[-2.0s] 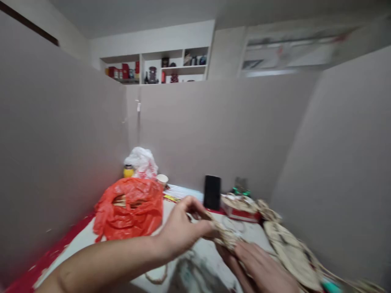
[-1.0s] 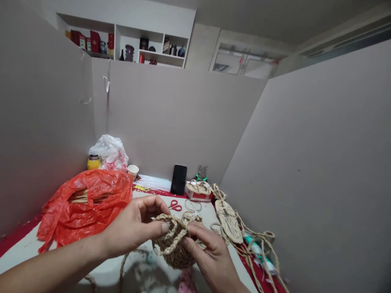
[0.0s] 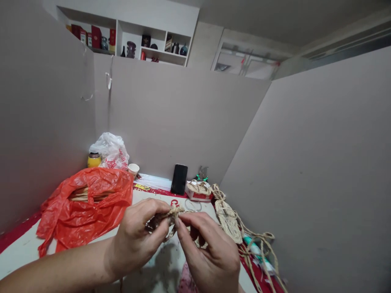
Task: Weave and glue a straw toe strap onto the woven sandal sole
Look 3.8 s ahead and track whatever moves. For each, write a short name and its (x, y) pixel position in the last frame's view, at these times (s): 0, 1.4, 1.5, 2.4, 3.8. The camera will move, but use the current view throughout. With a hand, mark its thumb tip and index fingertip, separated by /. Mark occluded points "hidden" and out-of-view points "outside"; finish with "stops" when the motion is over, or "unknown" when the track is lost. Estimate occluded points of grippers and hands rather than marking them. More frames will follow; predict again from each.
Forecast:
woven straw sandal with braided strap: (173, 220) (173, 222) (174, 223) (168, 241) (172, 257)
left hand: (166, 219)/(173, 217) (167, 227)/(177, 224) (167, 228)/(178, 226) (170, 229)/(172, 233) (172, 234)/(174, 237)
right hand: (180, 223)/(176, 221) (180, 219)/(179, 217) (180, 220)/(178, 217) (181, 231)/(175, 235) (183, 235)/(182, 243)

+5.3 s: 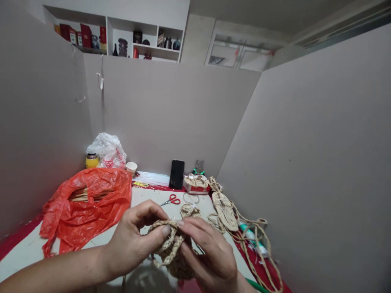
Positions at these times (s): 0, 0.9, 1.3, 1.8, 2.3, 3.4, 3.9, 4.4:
woven straw sandal with braided strap: (174, 251) (173, 256) (168, 249) (174, 254) (160, 247) (162, 249) (157, 245) (158, 243)
left hand: (167, 228)/(165, 225) (164, 232)/(162, 230) (161, 228)/(157, 224) (161, 248)/(166, 257) (147, 260)/(152, 265) (155, 260)/(164, 253) (150, 253)/(159, 244) (151, 247)/(161, 239)
right hand: (187, 242)/(178, 228) (184, 240)/(178, 231) (186, 254)/(185, 216) (192, 230)/(182, 224) (188, 258)/(181, 247) (166, 225)/(159, 225) (175, 221)/(168, 217) (171, 245)/(163, 239)

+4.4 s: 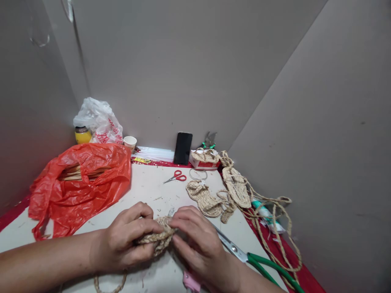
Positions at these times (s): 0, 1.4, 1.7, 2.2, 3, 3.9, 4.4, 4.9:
woven straw sandal with braided strap: (161, 234) (146, 225) (146, 227) (145, 229) (148, 229) (149, 234) (157, 238) (157, 242)
left hand: (152, 239)/(165, 231) (151, 207)/(154, 205) (154, 212)/(155, 208) (150, 215)/(157, 209) (152, 215)/(158, 210) (155, 211)/(155, 207) (152, 211)/(157, 206) (155, 215)/(158, 210)
right hand: (177, 233)/(168, 229) (167, 218)/(166, 211) (168, 210)/(159, 209) (161, 214)/(153, 214) (164, 216)/(163, 212) (163, 225)/(157, 206) (162, 219)/(160, 207) (158, 221)/(150, 216)

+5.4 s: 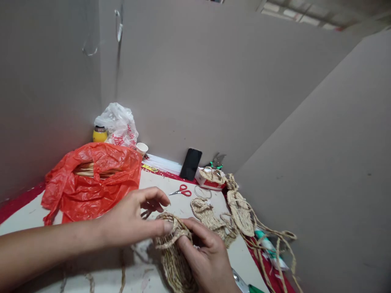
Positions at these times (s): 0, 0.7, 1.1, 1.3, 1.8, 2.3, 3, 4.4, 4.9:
woven straw sandal with braided strap: (175, 255) (171, 257) (174, 261) (174, 265) (165, 262) (165, 254) (161, 251) (168, 237) (161, 234)
left hand: (169, 225)/(169, 209) (164, 235)/(173, 228) (166, 245)/(182, 232) (165, 246)/(185, 235) (159, 241)/(187, 229) (157, 228)/(180, 218) (154, 238)/(178, 213) (159, 230)/(157, 236) (153, 215)/(141, 221)
right hand: (180, 233)/(171, 229) (178, 238)/(174, 217) (177, 238)/(170, 234) (178, 242)/(169, 238) (176, 248)/(168, 227) (178, 244)/(174, 230) (175, 249)/(170, 227) (190, 222)/(187, 217) (184, 219)/(178, 212)

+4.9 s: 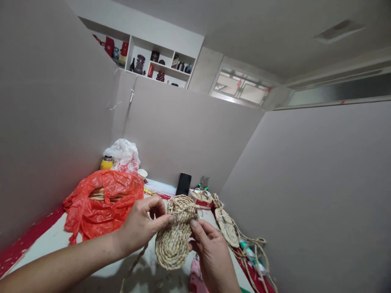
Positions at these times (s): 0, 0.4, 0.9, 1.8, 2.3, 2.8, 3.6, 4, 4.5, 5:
woven straw sandal with braided strap: (176, 232) (185, 230) (194, 232) (180, 216) (185, 222) (190, 240) (189, 248) (189, 247) (184, 247) (184, 260)
left hand: (171, 217)/(164, 222) (176, 224)/(176, 224) (188, 227)/(182, 213) (175, 222)/(179, 216) (177, 229)/(181, 227) (182, 234)/(178, 228) (182, 237)/(176, 227) (182, 241)/(178, 230) (183, 248)/(185, 239) (177, 254)/(190, 246)
right hand: (189, 221)/(183, 220) (199, 220)/(192, 217) (206, 221)/(196, 219) (205, 207)/(201, 217) (202, 214)/(202, 222) (208, 218)/(207, 218) (205, 236)/(201, 231) (205, 239)/(203, 237) (197, 237)/(196, 237) (187, 233)/(187, 240)

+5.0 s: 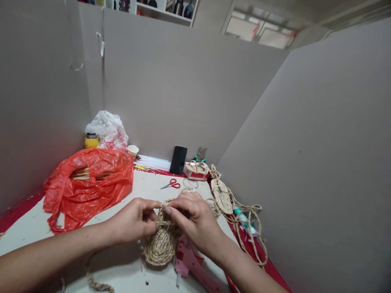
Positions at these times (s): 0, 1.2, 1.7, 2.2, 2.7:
woven straw sandal with braided strap: (163, 236) (169, 222) (167, 214) (167, 216) (162, 211)
left hand: (156, 230)/(173, 221) (162, 214)/(162, 201) (161, 208)/(162, 197) (160, 209)/(159, 198) (156, 205)/(155, 193)
right hand: (168, 208)/(167, 216) (192, 210)/(188, 205) (173, 210)/(170, 205) (171, 212)/(167, 207) (174, 205)/(172, 203)

